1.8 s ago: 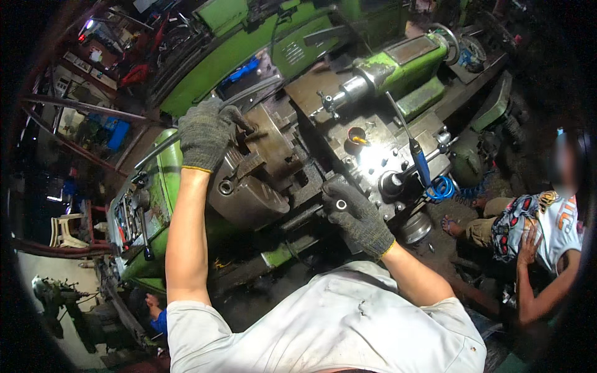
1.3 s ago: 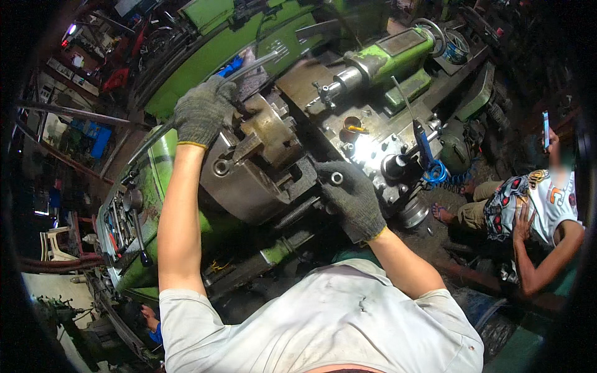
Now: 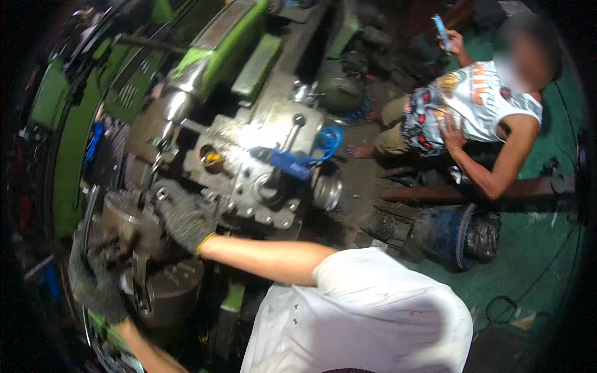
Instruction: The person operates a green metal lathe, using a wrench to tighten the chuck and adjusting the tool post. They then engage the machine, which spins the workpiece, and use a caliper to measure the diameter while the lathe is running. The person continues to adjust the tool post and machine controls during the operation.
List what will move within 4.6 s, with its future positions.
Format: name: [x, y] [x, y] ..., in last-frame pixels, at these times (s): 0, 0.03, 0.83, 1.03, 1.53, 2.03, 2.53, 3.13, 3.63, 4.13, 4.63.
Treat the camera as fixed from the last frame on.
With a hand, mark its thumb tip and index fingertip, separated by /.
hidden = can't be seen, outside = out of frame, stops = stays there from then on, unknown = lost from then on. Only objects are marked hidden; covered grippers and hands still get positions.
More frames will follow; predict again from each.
long T-handle chuck wrench: [86, 266] [84, 260] [76, 247] [76, 248] [70, 230] [67, 233] [80, 254] [80, 240] [80, 228] [101, 207] [109, 213]
small hollow metal workpiece: [162, 194] [161, 192] [161, 193] [165, 193] [170, 196] [182, 179] [179, 181] [171, 172] [169, 174] hidden hidden
left hand: [89, 246]/[81, 228] [89, 245]/[80, 228] [88, 243]/[77, 221] [88, 240]/[82, 225] [84, 223]/[80, 228] [88, 204]/[83, 194] [102, 228]/[89, 235] [105, 240]/[99, 230] [90, 217]/[77, 213] [104, 236]/[88, 217] [101, 228]/[86, 218]
right hand: [162, 200]/[160, 188] [159, 200]/[159, 187] [159, 196]/[159, 184] [161, 198]/[162, 186] [165, 199]/[166, 185] [174, 189]/[173, 186] [174, 186]/[173, 174] [167, 177]/[165, 163] stops

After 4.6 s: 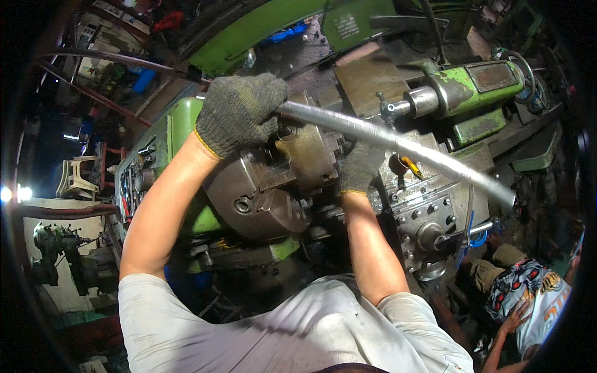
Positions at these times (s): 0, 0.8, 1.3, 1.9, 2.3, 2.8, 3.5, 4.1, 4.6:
long T-handle chuck wrench: [312, 116] [258, 99] [253, 129] [256, 132] [250, 126] [245, 119] stops
small hollow metal workpiece: hidden [364, 124] [362, 118] [347, 125] [338, 129] [336, 124] stops
round steel lathe chuck: [275, 168] [275, 166] [279, 156] stops
left hand: [285, 116]/[279, 93] [311, 108]/[292, 91] [289, 128]/[280, 102] [291, 131]/[280, 106] [286, 119]/[279, 98] [283, 108]/[275, 93] [280, 94]/[271, 85] [281, 95]/[270, 86] [277, 102]/[270, 88]
right hand: [360, 133]/[368, 122] [358, 125]/[366, 112] [360, 125]/[369, 111] [359, 121]/[365, 112] [353, 126]/[355, 116] [346, 127]/[352, 112] [345, 128]/[345, 117] stops

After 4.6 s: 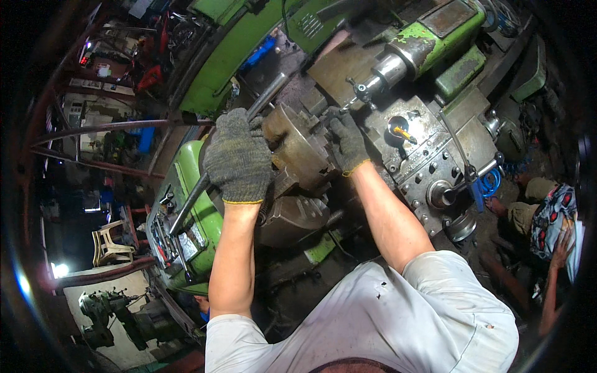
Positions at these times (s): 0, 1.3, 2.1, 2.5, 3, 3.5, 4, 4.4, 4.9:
long T-handle chuck wrench: [231, 145] [228, 142] [230, 132] [231, 132] [230, 132] [231, 132] [230, 130] [227, 131] [217, 135]
left hand: [254, 124]/[244, 115] [254, 119]/[244, 109] [253, 123]/[242, 106] [253, 121]/[242, 107] [254, 120]/[243, 107] [253, 121]/[245, 107] [253, 120]/[242, 105] [253, 116]/[242, 102] [251, 102]/[240, 99]

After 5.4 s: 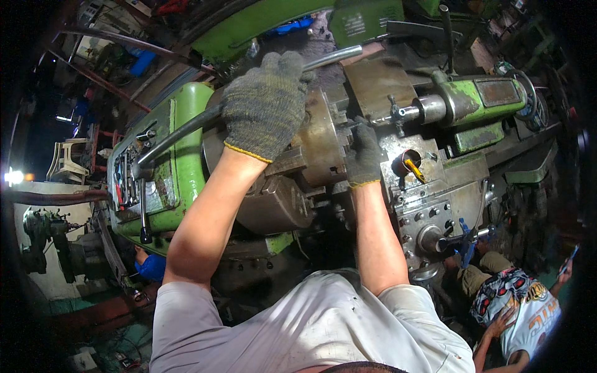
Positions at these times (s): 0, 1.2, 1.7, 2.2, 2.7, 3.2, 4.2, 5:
long T-handle chuck wrench: [254, 93] [324, 70] [276, 69] [256, 76] [265, 58] [234, 84] [251, 87] [251, 87]
round steel lathe chuck: [289, 154] [284, 158] [288, 146] [285, 152] [300, 148] [286, 150] [284, 163] [284, 163]
left hand: [295, 83]/[290, 67] [308, 92]/[298, 71] [299, 74]/[278, 47] [286, 82]/[287, 60] [289, 54]/[292, 42] [286, 51]/[274, 49] [383, 151]/[377, 144] [346, 124]/[352, 129]
right hand: [362, 126]/[360, 116] [358, 123]/[355, 115] [362, 127]/[361, 123] [358, 174]/[356, 163] [457, 330]/[463, 287] [537, 263]/[534, 230] [538, 97]/[539, 98] [524, 78]/[516, 82]

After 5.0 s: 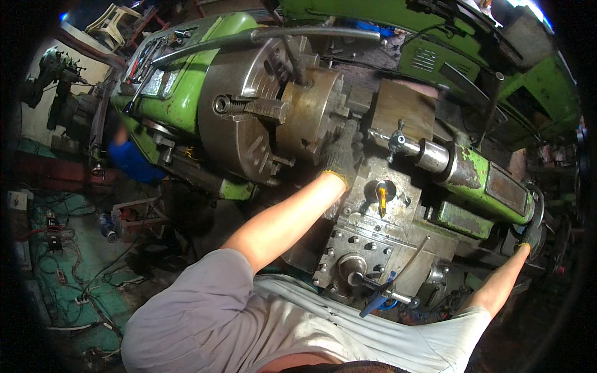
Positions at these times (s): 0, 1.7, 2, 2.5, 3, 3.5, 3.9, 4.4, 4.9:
long T-handle chuck wrench: [278, 35] [278, 35] [278, 35] [278, 35] [278, 35] [278, 35] [285, 23] [323, 26] [325, 32]
left hand: [353, 123]/[355, 131] [354, 123]/[358, 131] [354, 126]/[359, 132] [359, 124]/[360, 133] [357, 125]/[364, 130] [366, 140]/[366, 98] [335, 34]/[332, 27] [343, 53]/[361, 40] [319, 51]/[308, 34]
right hand: [541, 206]/[532, 204] [542, 218]/[538, 219] [542, 218]/[537, 219] [540, 217]/[537, 217] [539, 217]/[538, 216] [536, 209]/[539, 204] [540, 199]/[548, 194] [422, 142]/[425, 77] [427, 49]/[441, 27]

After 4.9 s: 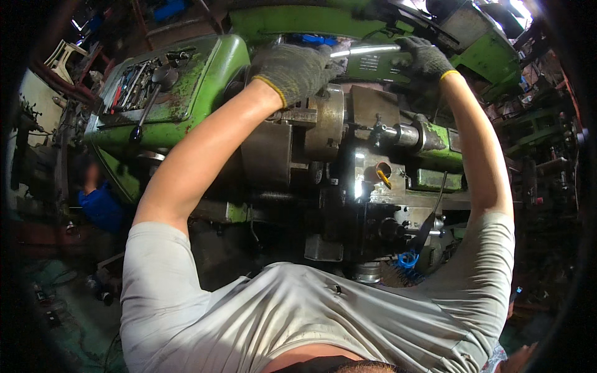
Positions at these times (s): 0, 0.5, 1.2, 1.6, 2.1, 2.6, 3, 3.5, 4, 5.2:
long T-handle chuck wrench: [331, 56] [342, 61] [355, 68] [351, 73] [349, 70] [348, 69] [337, 68] [355, 86] [361, 45] [341, 59]
left hand: [336, 71]/[320, 58] [317, 59]/[316, 50] [323, 59]/[322, 51] [315, 54]/[317, 53] [320, 56]/[315, 53] [333, 61]/[333, 58] [345, 59]/[344, 56] [365, 77]/[362, 73] [344, 41]/[339, 34] [317, 66]/[307, 64]
right hand: [396, 61]/[401, 42] [444, 103]/[451, 97] [450, 130]/[456, 137] [445, 144]/[454, 149] [444, 143]/[460, 138] [439, 160]/[454, 174] [415, 185]/[431, 200] [402, 210]/[418, 234] [449, 139]/[454, 126] [420, 65]/[426, 54]

